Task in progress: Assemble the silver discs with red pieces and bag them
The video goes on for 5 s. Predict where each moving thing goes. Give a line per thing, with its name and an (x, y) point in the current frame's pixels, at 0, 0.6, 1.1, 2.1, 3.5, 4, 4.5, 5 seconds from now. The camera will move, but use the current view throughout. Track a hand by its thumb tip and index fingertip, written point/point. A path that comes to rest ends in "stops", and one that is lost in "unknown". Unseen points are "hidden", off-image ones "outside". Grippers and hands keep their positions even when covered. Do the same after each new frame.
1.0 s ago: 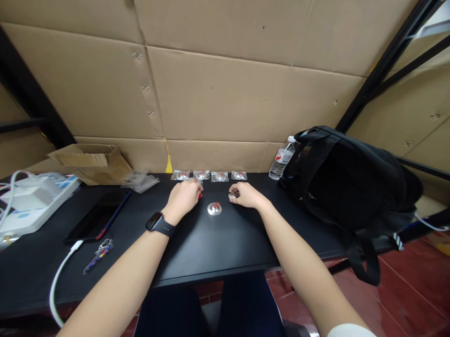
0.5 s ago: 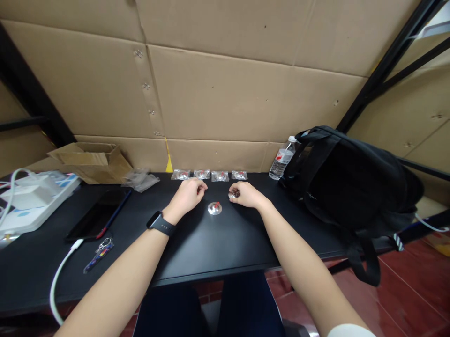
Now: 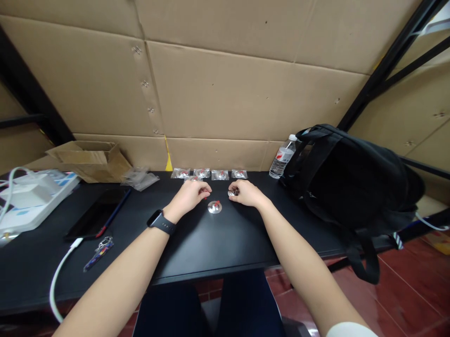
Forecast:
silver disc: (232, 193) (227, 188) (223, 185) stops
left hand: (209, 193)/(211, 194) (211, 192)/(212, 186) (216, 186)/(216, 181) (214, 189)/(215, 186) (214, 190)/(214, 189) stops
right hand: (231, 198)/(230, 192) (223, 194)/(223, 185) (217, 191)/(218, 180) (215, 194)/(215, 183) stops

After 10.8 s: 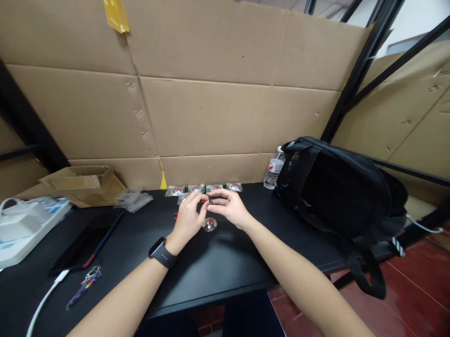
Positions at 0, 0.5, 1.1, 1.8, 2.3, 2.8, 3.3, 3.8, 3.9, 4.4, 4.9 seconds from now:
silver disc: (215, 201) (212, 201) (210, 202) (208, 203) (212, 207) (219, 218) (220, 218) (230, 211) stops
silver disc: (210, 225) (210, 225) (210, 225) (210, 225) (210, 225) (209, 224) (210, 221) (211, 204) (211, 203) (214, 204) (216, 202)
left hand: (207, 201)/(209, 203) (205, 202)/(208, 204) (207, 199)/(208, 200) (205, 197)/(209, 191) (210, 204)/(210, 205) (209, 234)/(213, 226) (212, 223)/(218, 217) (208, 205)/(207, 206) (209, 203)/(207, 203) stops
right hand: (208, 209)/(209, 195) (206, 210)/(210, 196) (209, 202)/(209, 199) (212, 200)/(212, 203) (213, 202)/(213, 204) (221, 212)/(221, 214) (222, 215)/(218, 216) (214, 203)/(215, 204) (212, 202)/(214, 201) (213, 201)/(213, 200) (212, 209)/(209, 198)

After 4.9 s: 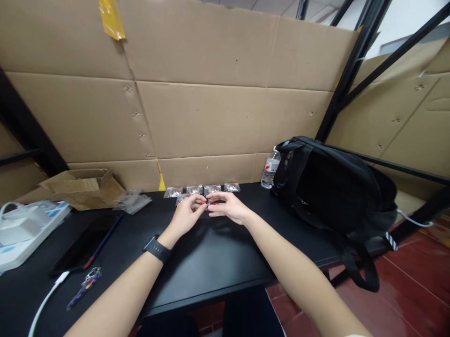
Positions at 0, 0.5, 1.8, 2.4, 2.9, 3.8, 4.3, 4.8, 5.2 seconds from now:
silver disc: (213, 202) (229, 189) (230, 188) (230, 189) (231, 188) (227, 213) (224, 214) (219, 218) (214, 216)
small clear plastic bag: hidden hidden hidden hidden (177, 189) (211, 212) (210, 213) (209, 213) (207, 212)
left hand: (207, 204)/(206, 202) (225, 235)/(232, 219) (235, 253)/(242, 234) (157, 199)/(151, 191) (190, 196)/(193, 191) (215, 234)/(220, 224) (215, 240)/(221, 227) (214, 244)/(223, 229) (212, 245)/(221, 228)
right hand: (209, 208)/(206, 198) (221, 189)/(225, 181) (222, 189)/(225, 182) (222, 191)/(224, 183) (223, 189)/(225, 182) (230, 223)/(224, 216) (224, 225)/(225, 219) (224, 225)/(222, 219) (219, 222)/(216, 217)

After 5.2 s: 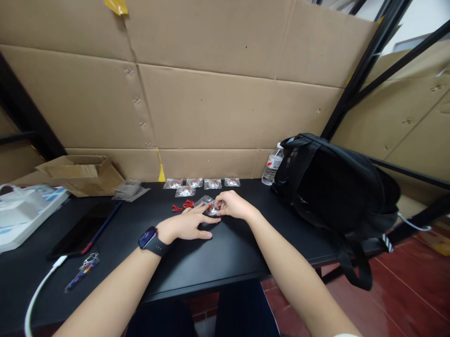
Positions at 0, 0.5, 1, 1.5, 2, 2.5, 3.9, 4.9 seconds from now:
silver disc: (214, 210) (215, 210) (218, 210) (227, 210) (225, 211) (217, 211) (212, 202) (218, 202)
small clear plastic bag: (207, 205) (207, 203) (210, 203) (212, 205) (211, 206) (209, 205) (211, 205) (216, 202)
left hand: (211, 237)/(221, 221) (210, 236)/(220, 220) (210, 236)/(220, 221) (210, 236)/(221, 221) (210, 237)/(221, 224) (210, 237)/(221, 223) (205, 205)/(205, 205) (212, 214)/(217, 205)
right hand: (218, 215)/(215, 211) (220, 216)/(213, 210) (221, 218)/(212, 213) (228, 219)/(220, 215) (224, 222)/(220, 215) (222, 216)/(218, 211) (218, 207)/(217, 203) (222, 198)/(218, 197)

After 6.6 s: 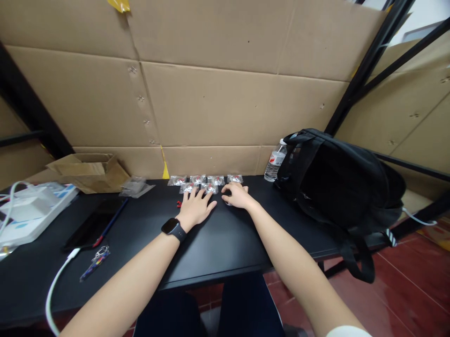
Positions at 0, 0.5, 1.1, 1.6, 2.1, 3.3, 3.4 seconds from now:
small clear plastic bag: hidden hidden (139, 184) (138, 180) (136, 176) (215, 196) (215, 196)
left hand: (215, 203)/(214, 194) (166, 182)/(160, 175) (144, 185)/(135, 181) unknown
right hand: (223, 197)/(222, 194) (232, 208)/(226, 196) (231, 207)/(226, 198) (231, 207)/(226, 199) (231, 206)/(226, 199) (229, 202)/(228, 194) (228, 201)/(227, 193)

